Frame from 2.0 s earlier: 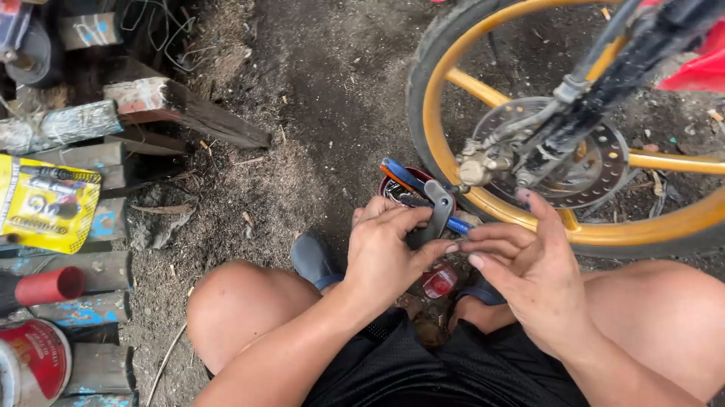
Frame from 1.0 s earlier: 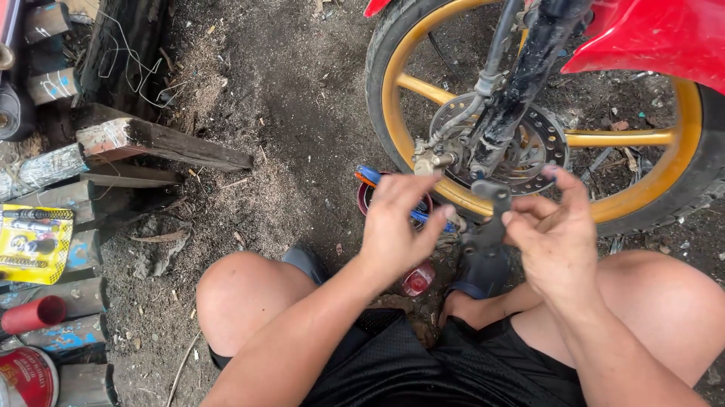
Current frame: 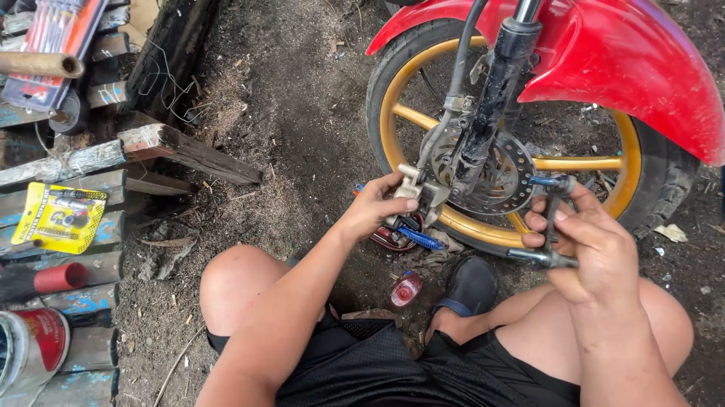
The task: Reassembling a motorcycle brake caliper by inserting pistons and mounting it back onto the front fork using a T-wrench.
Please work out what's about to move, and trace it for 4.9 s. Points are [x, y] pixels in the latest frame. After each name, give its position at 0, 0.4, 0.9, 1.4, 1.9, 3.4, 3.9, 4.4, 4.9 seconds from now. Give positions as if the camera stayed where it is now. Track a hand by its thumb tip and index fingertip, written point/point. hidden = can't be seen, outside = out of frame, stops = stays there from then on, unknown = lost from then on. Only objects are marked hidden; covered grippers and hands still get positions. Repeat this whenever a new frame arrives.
dark metal caliper bracket with two slide pins: [551, 223] [531, 227] [502, 233] [473, 212] [468, 215] [469, 213] [480, 213] [482, 210] [468, 208]
gold metal brake caliper body: [421, 197] [418, 218] [419, 216] [414, 201] [415, 201] [416, 201] [414, 201] [413, 200] [420, 201]
left hand: [412, 206]/[417, 181] [398, 213]/[429, 163] [410, 218]/[419, 189] [390, 159]/[416, 163] [393, 161]/[416, 162] [400, 161]/[421, 163] [395, 156]/[422, 164] [392, 152]/[422, 163] [405, 167]/[424, 166]
right hand: [560, 217]/[558, 180] [539, 223]/[535, 183] [510, 225]/[498, 193] [477, 217]/[491, 174] [470, 222]/[493, 172] [473, 217]/[485, 168] [489, 211]/[473, 170] [491, 210]/[484, 166] [472, 216]/[486, 167]

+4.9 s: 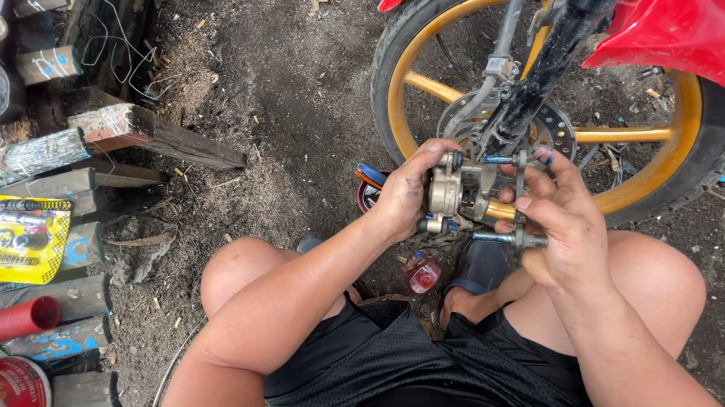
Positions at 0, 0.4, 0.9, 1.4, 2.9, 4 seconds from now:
dark metal caliper bracket with two slide pins: [519, 199] [510, 195] [514, 196] [504, 195] [493, 195] [492, 193]
left hand: [438, 151]/[459, 150] [438, 149]/[463, 149] [438, 143]/[465, 150] [445, 144]/[467, 150] [443, 139]/[465, 144] [432, 130]/[455, 137]
right hand: [525, 208]/[540, 151] [514, 204]/[536, 149] [518, 205]/[538, 150] [505, 202]/[527, 155] [501, 178]/[523, 157] [503, 169]/[534, 150]

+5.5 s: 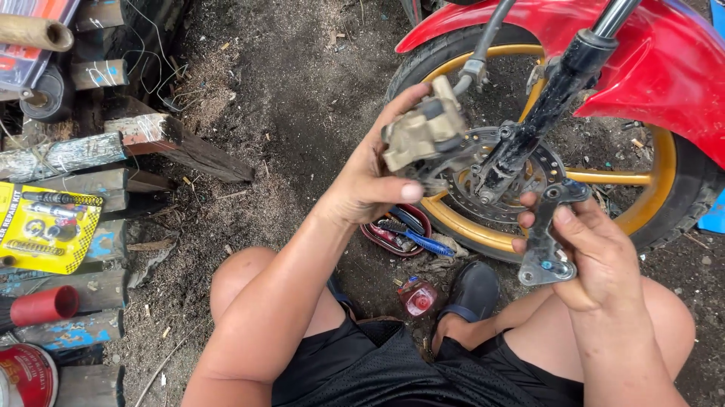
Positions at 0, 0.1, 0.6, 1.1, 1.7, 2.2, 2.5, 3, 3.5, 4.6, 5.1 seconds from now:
dark metal caliper bracket with two slide pins: [545, 234] [541, 232] [620, 194] [630, 199] [599, 189] [596, 189] [591, 186] [593, 172] [604, 162] [603, 154] [606, 165]
gold metal brake caliper body: [427, 133] [432, 128] [484, 75] [541, 99] [539, 105] [542, 110] [543, 110] [551, 126] [559, 129] [557, 133] [541, 131]
left hand: [416, 193]/[426, 87] [417, 171]/[431, 80] [439, 20]/[482, 69] [507, 118]/[503, 83] [497, 97]/[507, 96] [499, 100]/[510, 105] [506, 102]/[513, 103] [525, 140]/[513, 103] [537, 152]/[522, 106] [547, 175]/[529, 106] [522, 143]/[515, 112]
right hand: [562, 214]/[554, 187] [558, 211]/[553, 189] [668, 208]/outside [685, 221]/outside [629, 204]/[707, 165] [626, 207]/[699, 165] [613, 207]/[695, 163] [604, 193]/[685, 147] [619, 178]/[692, 133] [610, 171]/[673, 125] [600, 170]/[674, 129]

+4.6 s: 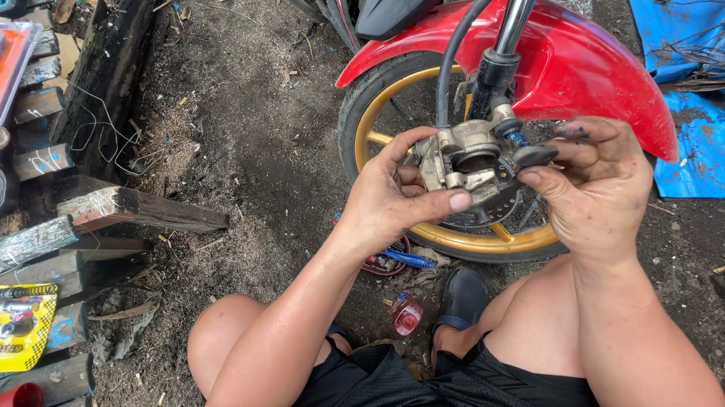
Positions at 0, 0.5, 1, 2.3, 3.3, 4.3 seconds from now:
dark metal caliper bracket with two slide pins: [519, 167] [519, 180] [509, 176] [493, 186] [482, 190] [393, 227]
gold metal brake caliper body: [464, 158] [456, 155] [460, 160] [445, 175] [443, 174] [404, 186]
left hand: [458, 203]/[440, 133] [433, 173]/[435, 137] [443, 187]/[432, 137] [460, 235]/[430, 146] [447, 227]/[418, 125] [408, 252]/[395, 148]
right hand: [527, 183]/[574, 132] [516, 184]/[570, 139] [497, 198]/[571, 118] [493, 207]/[533, 135] [501, 205]/[522, 156] [429, 275]/[502, 136]

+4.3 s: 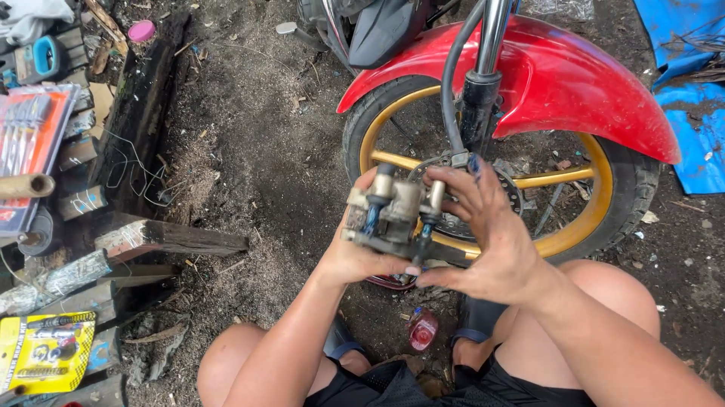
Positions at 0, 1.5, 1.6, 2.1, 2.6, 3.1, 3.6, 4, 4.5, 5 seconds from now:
dark metal caliper bracket with two slide pins: [387, 245] [351, 250] [347, 258] [364, 271] [367, 261] [373, 252] [393, 256] [393, 257] [396, 260] [397, 261]
gold metal brake caliper body: [395, 207] [346, 202] [347, 208] [363, 217] [364, 212] [377, 210] [378, 213] [379, 217] [379, 220] [380, 222]
left hand: [407, 267]/[387, 170] [365, 261]/[358, 172] [350, 260]/[354, 175] [370, 241]/[363, 181] [374, 281]/[371, 178] [389, 275]/[374, 177] [367, 280]/[367, 176] [376, 270]/[369, 182] [376, 277]/[372, 191] [374, 278]/[370, 193]
right hand: [426, 290]/[476, 157] [484, 218]/[406, 218] [466, 236]/[424, 220] [439, 244]/[404, 244] [450, 241]/[417, 224] [407, 292]/[421, 171] [411, 280]/[430, 183] [407, 278]/[421, 186] [414, 276]/[420, 192] [416, 275]/[419, 190]

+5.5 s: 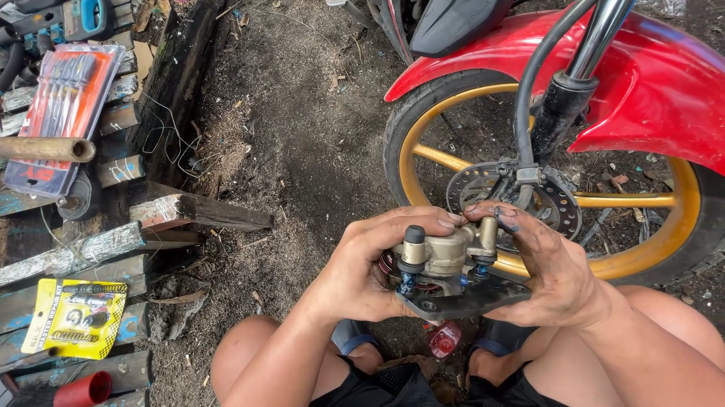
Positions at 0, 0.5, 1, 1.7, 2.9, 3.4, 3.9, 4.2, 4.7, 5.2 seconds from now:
dark metal caliper bracket with two slide pins: [462, 302] [465, 298] [462, 292] [463, 298] [474, 297] [462, 302] [458, 288] [445, 284] [422, 270] [435, 279]
gold metal brake caliper body: [444, 251] [447, 251] [446, 247] [443, 253] [456, 258] [445, 261] [440, 251] [430, 245] [416, 230] [423, 237]
left hand: [438, 318]/[448, 233] [443, 320]/[451, 233] [444, 312]/[444, 222] [441, 323]/[444, 232] [449, 308]/[457, 247] [437, 315]/[442, 248] [430, 308]/[436, 233] [427, 319]/[436, 225] [391, 295]/[418, 210] [413, 310]/[424, 218]
right hand: [470, 306]/[502, 216] [476, 306]/[498, 219] [464, 304]/[491, 216] [471, 304]/[489, 223] [483, 316]/[494, 215] [480, 299]/[504, 231] [472, 301]/[502, 231] [460, 294]/[491, 234] [460, 304]/[523, 252] [469, 305]/[512, 253]

